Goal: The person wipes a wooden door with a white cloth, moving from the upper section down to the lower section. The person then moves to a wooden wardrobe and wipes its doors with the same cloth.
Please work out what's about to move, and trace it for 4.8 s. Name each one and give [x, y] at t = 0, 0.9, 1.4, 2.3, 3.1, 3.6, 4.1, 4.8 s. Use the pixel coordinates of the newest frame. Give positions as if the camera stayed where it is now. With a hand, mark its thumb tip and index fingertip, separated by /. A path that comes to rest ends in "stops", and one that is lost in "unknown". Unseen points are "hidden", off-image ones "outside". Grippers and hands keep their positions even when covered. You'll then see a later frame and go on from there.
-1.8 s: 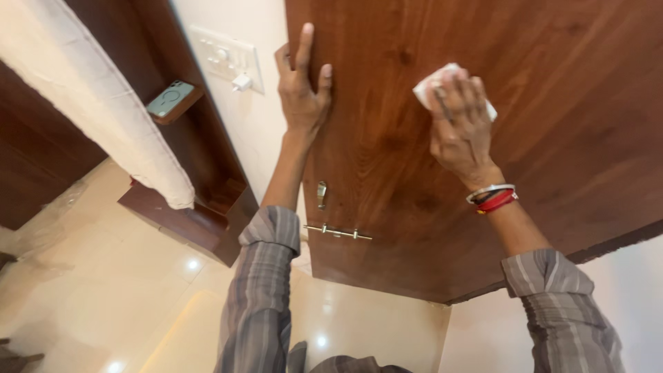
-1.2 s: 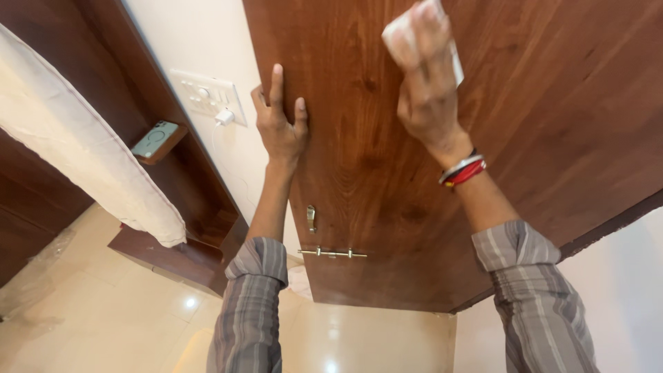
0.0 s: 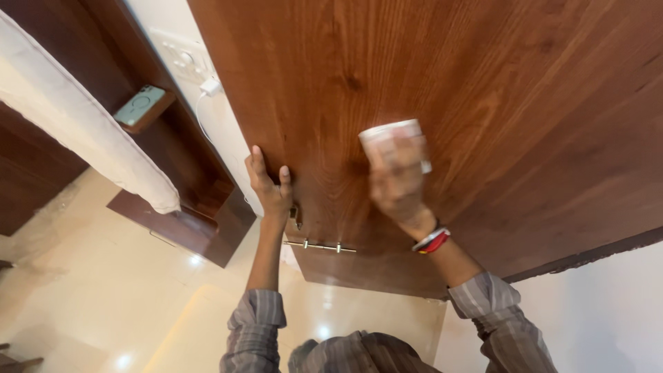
white folded cloth: [395, 145] [345, 177] [309, 111] [287, 139] [348, 157] [368, 163] [431, 112] [605, 136]
left hand: [285, 166]/[253, 146] [284, 170]/[252, 150] [284, 169]/[253, 150] [284, 170]/[255, 151] [284, 168]/[254, 151] [285, 166]/[256, 150] [285, 166]/[257, 150] [325, 162]/[301, 141]
right hand: [381, 163]/[376, 147] [340, 187]/[329, 170] [309, 139]/[288, 115] [283, 157]/[259, 133] [338, 169]/[339, 146] [351, 177]/[352, 153] [399, 140]/[414, 111] [559, 152]/[609, 132]

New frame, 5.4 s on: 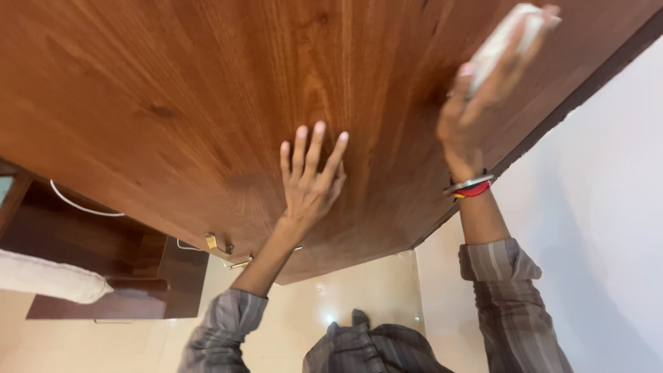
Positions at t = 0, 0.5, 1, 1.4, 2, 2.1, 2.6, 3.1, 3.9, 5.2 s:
white folded cloth: [506, 44] [488, 112] [499, 108] outside outside outside [559, 38] [498, 125] [528, 115] [499, 131]
left hand: [334, 160]/[342, 135] [364, 155]/[351, 126] [427, 143]/[420, 110] [431, 142]/[427, 116] [426, 149]/[420, 125] [424, 151]/[419, 128] [380, 175]/[374, 157] [362, 162]/[352, 146] [409, 176]/[403, 155] [334, 194]/[308, 189]
right hand: [470, 71]/[520, 30] [476, 114]/[520, 91] [476, 124]/[496, 95] [603, 12]/outside [600, 3]/outside [509, 51]/[537, 7] [517, 71]/[559, 32] [474, 135]/[497, 111] [535, 119]/[558, 101] [485, 143]/[509, 124]

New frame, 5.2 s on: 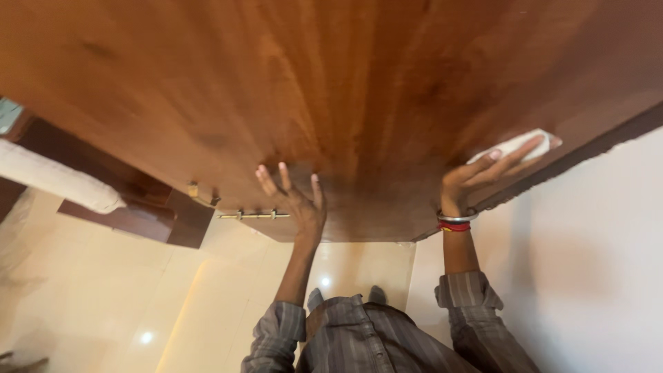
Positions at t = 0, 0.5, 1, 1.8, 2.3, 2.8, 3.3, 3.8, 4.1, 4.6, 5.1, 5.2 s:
white folded cloth: [515, 148] [422, 149] [358, 150] [386, 103] [204, 155] [92, 89] [145, 113] [186, 130] [186, 78] [229, 133] [157, 151] [190, 162]
left hand: [312, 174]/[280, 163] [265, 178]/[226, 162] [245, 192]/[205, 171] [211, 195]/[167, 168] [213, 205]/[171, 176] [207, 207]/[180, 178] [209, 208]/[185, 177] [215, 199]/[182, 172] [214, 199]/[183, 170] [212, 204]/[182, 169] [218, 210]/[195, 182] [216, 214]/[192, 176]
right hand: [493, 158]/[530, 142] [397, 164]/[405, 142] [337, 164]/[339, 140] [349, 126]/[365, 92] [225, 172]/[192, 162] [123, 122]/[74, 108] [21, 49]/outside [196, 144]/[165, 133] [191, 108]/[161, 85] [235, 152]/[210, 136] [178, 172]/[145, 158] [201, 176]/[173, 164]

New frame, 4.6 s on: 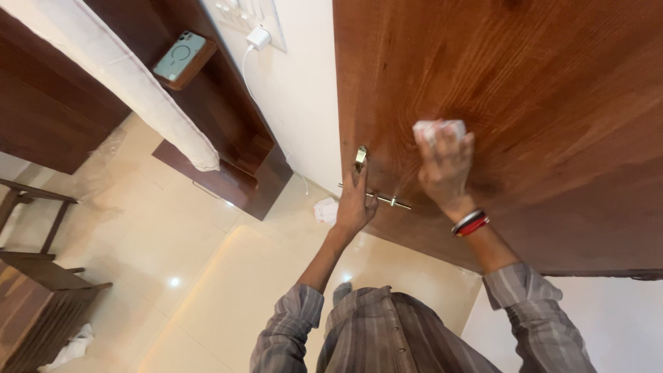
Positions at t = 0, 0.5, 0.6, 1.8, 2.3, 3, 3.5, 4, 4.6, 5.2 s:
white folded cloth: [439, 134] [349, 133] [376, 152] [524, 155] [634, 97] [463, 71] [551, 32] outside [521, 63] outside
left hand: [375, 198]/[364, 156] [373, 203]/[363, 171] [370, 207]/[361, 164] [432, 146]/[417, 116] [411, 104]/[378, 57] [400, 112]/[372, 56] [398, 114]/[371, 54] [399, 113]/[370, 53] [399, 119]/[368, 58] [400, 121]/[362, 64]
right hand: [432, 153]/[420, 131] [360, 158]/[338, 137] [379, 167]/[362, 150] [504, 169]/[506, 146] [577, 120]/[619, 85] [433, 100]/[440, 67] [478, 66]/[539, 13] [633, 111]/outside [509, 101]/[490, 69] [588, 71]/[626, 38]

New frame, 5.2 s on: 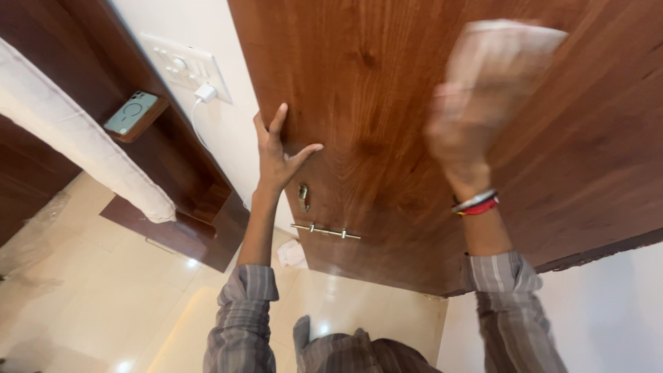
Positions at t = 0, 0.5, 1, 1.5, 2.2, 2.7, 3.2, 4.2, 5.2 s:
white folded cloth: [502, 52] [507, 50] [261, 36] [273, 61] [413, 134] [643, 135] [534, 134] outside outside
left hand: [323, 149]/[282, 104] [319, 145]/[280, 100] [317, 146]/[283, 102] [315, 147]/[286, 104] [321, 146]/[281, 102] [323, 148]/[279, 105] [409, 161]/[391, 131] [547, 191]/[566, 170] outside
right hand: [444, 100]/[457, 76] [433, 74]/[444, 28] [276, 83]/[249, 49] [284, 97]/[257, 67] [392, 154]/[394, 135] [605, 152]/[659, 130] [527, 160]/[518, 139] [653, 184]/outside outside

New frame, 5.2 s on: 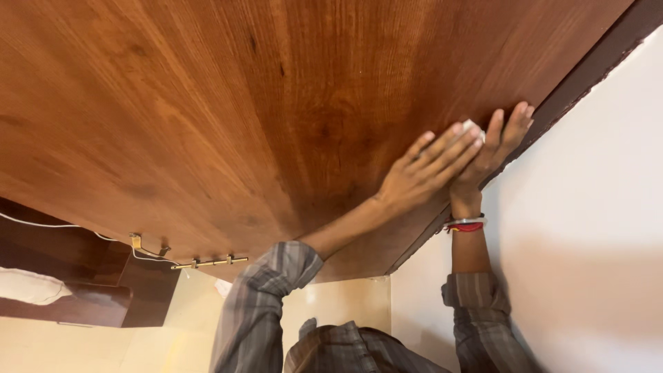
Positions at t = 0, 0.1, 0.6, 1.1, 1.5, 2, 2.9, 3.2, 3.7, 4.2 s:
white folded cloth: [472, 133] [472, 137] [423, 91] [317, 116] [370, 179] [208, 150] [165, 181] [314, 177] [145, 190] [205, 190]
left hand: [445, 160]/[474, 138] [451, 166]/[477, 141] [414, 126]/[423, 94] [334, 136]/[310, 110] [358, 194]/[371, 178] [243, 155]/[208, 143] [195, 180]/[144, 172] [323, 194]/[327, 176] [179, 190]/[135, 181] [231, 196]/[210, 179]
right hand: [471, 130]/[500, 108] [482, 136]/[507, 112] [493, 152]/[506, 114] [487, 152]/[502, 117] [483, 152]/[502, 119] [477, 154]/[500, 121] [332, 160]/[324, 135] [336, 162]/[331, 138] [332, 161]/[329, 137] [228, 174]/[207, 156]

